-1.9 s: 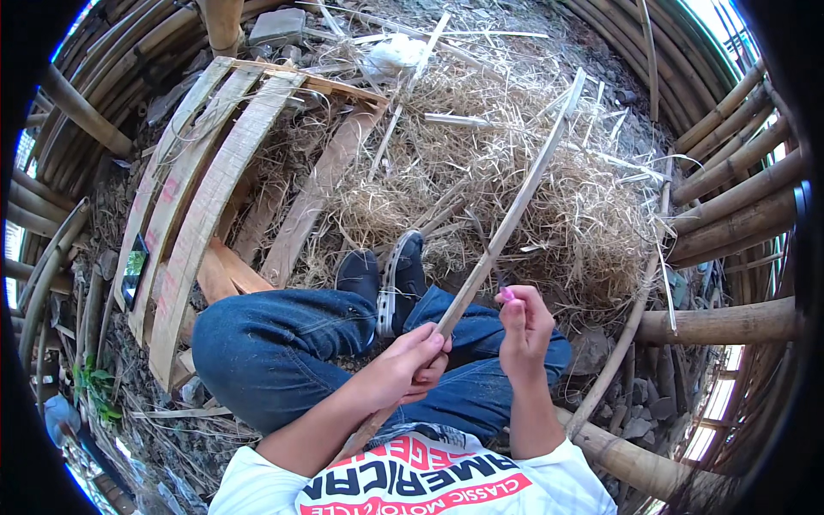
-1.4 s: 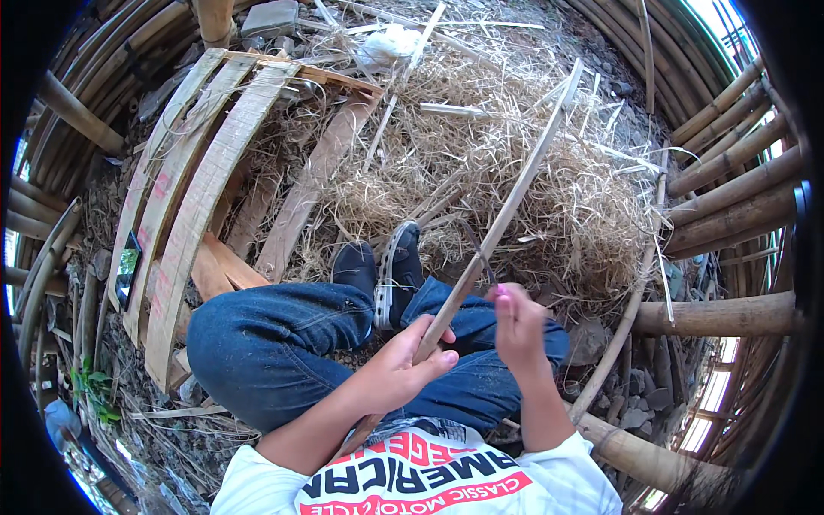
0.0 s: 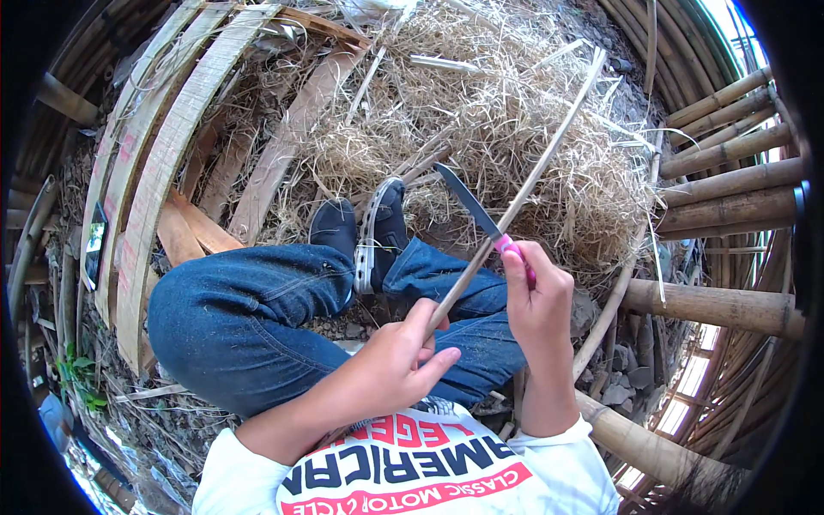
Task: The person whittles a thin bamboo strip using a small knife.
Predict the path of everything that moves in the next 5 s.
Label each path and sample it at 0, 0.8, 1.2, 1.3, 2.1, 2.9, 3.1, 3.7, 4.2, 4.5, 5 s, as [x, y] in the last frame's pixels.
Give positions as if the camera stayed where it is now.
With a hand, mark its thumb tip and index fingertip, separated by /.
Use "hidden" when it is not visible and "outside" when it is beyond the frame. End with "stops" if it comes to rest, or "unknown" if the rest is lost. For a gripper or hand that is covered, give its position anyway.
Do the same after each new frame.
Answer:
long thin bamboo strip: [480, 255] [456, 251] [459, 251] [465, 256] [464, 247] [470, 246] [467, 250] [470, 256] [463, 247] [445, 239] [464, 241]
small knife with pink handle: [496, 236] [491, 262] [496, 265] [492, 257] [481, 254] [495, 266] [487, 262] [487, 260] [485, 269] [476, 260] [487, 271]
left hand: [453, 347]/[440, 325] [442, 351]/[428, 319] [442, 347]/[429, 315] [444, 350]/[431, 318] [423, 325]/[425, 316] [433, 326]/[433, 319] [425, 325]/[426, 318] [427, 327]/[429, 318] [418, 325]/[420, 320] [410, 317]/[411, 310] [416, 327]/[418, 318]
right hand: [506, 250]/[507, 252] [497, 275]/[503, 263] [498, 276]/[506, 267] [496, 269]/[502, 260] [489, 271]/[498, 261] [501, 277]/[509, 268] [492, 278]/[502, 265] [493, 278]/[504, 266] [490, 280]/[502, 270] [480, 271]/[494, 265] [484, 276]/[504, 289]

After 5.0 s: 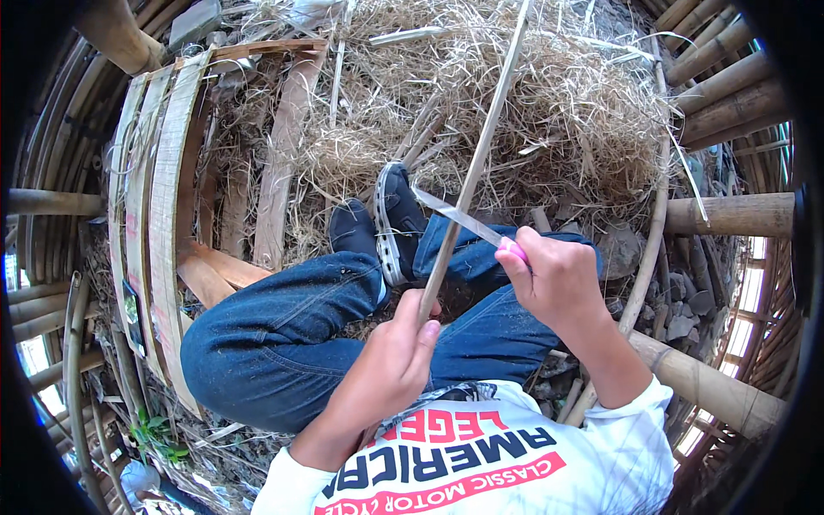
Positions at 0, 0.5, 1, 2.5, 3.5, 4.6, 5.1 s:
long thin bamboo strip: [461, 212] [461, 229] [404, 224] [442, 228] [417, 220] [424, 219] [421, 208]
small knife with pink handle: [494, 238] [478, 230] [528, 246] [468, 225] [460, 208] [417, 246] [402, 260]
left hand: [432, 317]/[434, 307] [435, 319]/[438, 305] [400, 303]/[407, 291] [423, 307]/[425, 298] [406, 306]/[400, 295] [431, 320]/[411, 306] [424, 325]/[408, 305]
right hand: [491, 245]/[519, 252] [482, 241]/[513, 250] [519, 249]/[541, 263] [468, 237]/[499, 242] [400, 250]/[432, 248] [432, 255]/[453, 262] [417, 274]/[447, 275]

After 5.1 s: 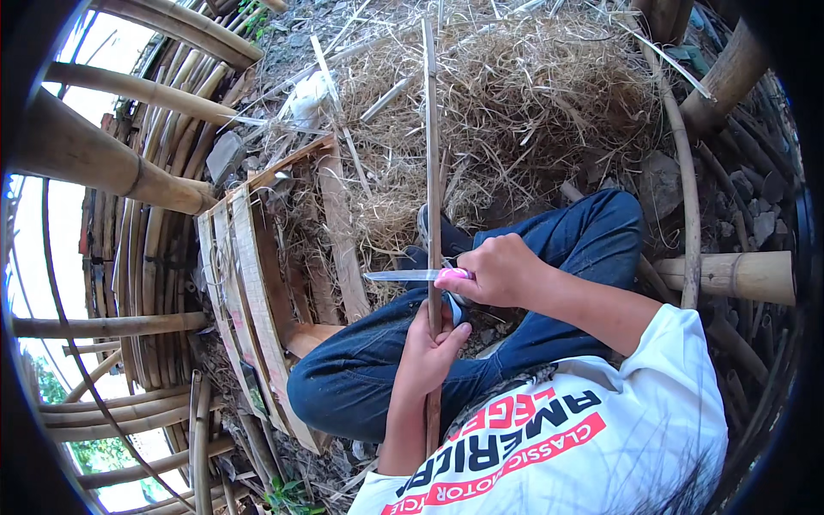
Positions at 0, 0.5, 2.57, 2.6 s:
long thin bamboo strip: [434, 232] [429, 227] [425, 198] [420, 194]
small knife with pink handle: [431, 276] [456, 250] [565, 135] [564, 131]
left hand: [470, 321]/[453, 310] [467, 322]/[451, 313] [348, 363]/[340, 346] [335, 357]/[328, 340]
right hand: [442, 281]/[478, 275] [463, 258]/[490, 257] [533, 165]/[533, 150] [539, 159]/[538, 141]

